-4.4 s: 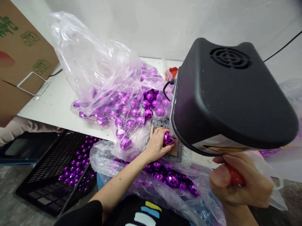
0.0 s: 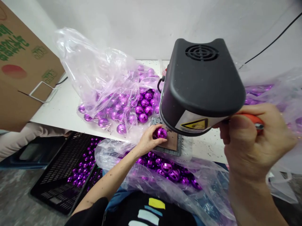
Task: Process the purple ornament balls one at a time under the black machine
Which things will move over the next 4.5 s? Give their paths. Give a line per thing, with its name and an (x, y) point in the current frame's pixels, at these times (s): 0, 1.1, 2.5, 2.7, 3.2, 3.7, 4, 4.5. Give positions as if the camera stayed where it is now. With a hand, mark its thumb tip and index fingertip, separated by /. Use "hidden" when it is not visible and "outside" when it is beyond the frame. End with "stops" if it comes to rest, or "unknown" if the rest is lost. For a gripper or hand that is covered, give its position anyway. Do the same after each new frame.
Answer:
red-handled machine lever: (251, 121) (255, 119) (214, 159) (212, 158) (243, 130) (247, 128) (247, 127) (257, 114)
purple ornament ball: (161, 134) (167, 133) (167, 134) (167, 134) (165, 137) hidden hidden hidden
purple ornament ball: (143, 117) (143, 117) (143, 117) (143, 117) (143, 117) (143, 117) (144, 117) (150, 130)
left hand: (166, 138)/(164, 127) (172, 139)/(170, 129) (172, 140)/(169, 129) (172, 140)/(169, 129) (171, 144)/(167, 133) (150, 137)/(152, 132) (147, 120)/(147, 114) (152, 132)/(152, 123)
right hand: (234, 114)/(223, 116) (231, 112)/(224, 116) (197, 152)/(199, 145) (195, 149)/(195, 143) (242, 132)/(226, 124) (226, 121)/(220, 120) (228, 122)/(221, 123) (233, 105)/(225, 110)

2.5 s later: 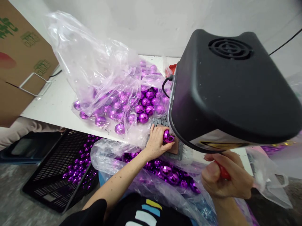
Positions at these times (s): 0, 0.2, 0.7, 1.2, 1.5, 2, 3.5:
red-handled machine lever: (223, 171) (220, 170) (270, 147) (276, 145) (276, 145) (293, 131) (234, 172)
purple ornament ball: (143, 118) (143, 118) (143, 118) (143, 118) (145, 117) (151, 133) (167, 137)
left hand: (174, 143)/(171, 132) (174, 143)/(171, 132) (172, 148)/(169, 136) (151, 140)/(153, 134) (147, 120)/(147, 114) (153, 135)/(153, 125) (174, 142)/(170, 134)
right hand: (203, 161)/(207, 154) (201, 158)/(201, 151) (272, 151)/(243, 136) (251, 136)/(238, 131) (253, 137)/(238, 134) (265, 118)/(245, 120) (213, 161)/(213, 154)

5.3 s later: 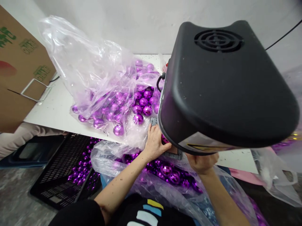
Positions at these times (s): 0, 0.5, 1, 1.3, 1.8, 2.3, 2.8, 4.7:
red-handled machine lever: hidden hidden (268, 133) (276, 136) (263, 128) (286, 134) (283, 133) (267, 154)
purple ornament ball: (138, 119) (138, 119) (138, 119) (137, 117) (151, 135) (150, 137) (155, 136) (167, 136)
left hand: (172, 142)/(171, 132) (168, 146)/(165, 135) (151, 152)/(152, 145) (139, 122)/(140, 113) (154, 136)/(156, 128) (155, 141)/(154, 126) (159, 142)/(158, 127) (174, 142)/(170, 131)

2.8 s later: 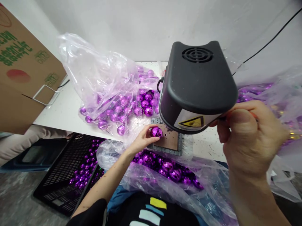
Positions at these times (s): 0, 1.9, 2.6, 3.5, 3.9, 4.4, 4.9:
red-handled machine lever: (245, 115) (238, 132) (220, 157) (213, 157) (197, 147) (235, 120) (245, 122)
purple ornament ball: (156, 132) (168, 134) (168, 134) (168, 133) (168, 133) (161, 147) hidden
left hand: (160, 138)/(159, 125) (173, 139)/(170, 129) (173, 139)/(170, 129) (172, 138)/(171, 130) (172, 139)/(170, 129) (168, 152)/(163, 139) (159, 177)/(157, 162)
right hand: (230, 108)/(219, 116) (224, 126)/(214, 126) (205, 149)/(201, 149) (198, 149)/(198, 151) (190, 142)/(189, 142) (229, 115)/(220, 115) (222, 115)/(220, 118)

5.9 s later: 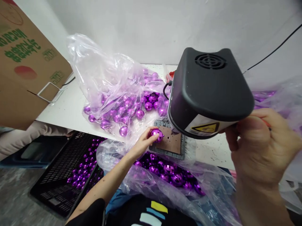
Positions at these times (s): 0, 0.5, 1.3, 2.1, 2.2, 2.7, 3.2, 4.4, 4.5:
red-handled machine lever: (264, 123) (263, 121) (244, 149) (221, 162) (220, 162) (218, 162) (216, 160) (265, 128) (264, 126)
purple ornament ball: (157, 135) (167, 138) (171, 137) stops
left hand: (159, 135)/(159, 129) (171, 143)/(170, 131) (176, 142)/(174, 132) (177, 142)/(173, 134) (177, 142)/(173, 133) (177, 141)/(172, 135) (176, 142)/(173, 133) stops
right hand: (239, 113)/(229, 120) (242, 115)/(230, 120) (222, 143)/(217, 141) (206, 153)/(204, 155) (205, 153)/(203, 154) (205, 152)/(204, 156) (202, 152)/(203, 155) (246, 116)/(232, 117) (247, 110)/(232, 114)

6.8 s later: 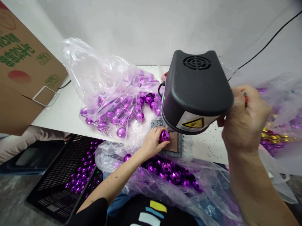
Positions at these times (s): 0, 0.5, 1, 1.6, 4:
red-handled machine lever: (245, 98) (245, 98) (247, 111) hidden (241, 133)
left hand: (168, 141)/(167, 130) (172, 140)/(168, 130) (172, 140)/(170, 131) (173, 141)/(169, 132) (132, 124)/(137, 120)
right hand: (232, 87)/(219, 100) (232, 88)/(219, 100) (230, 105)/(222, 110) unknown

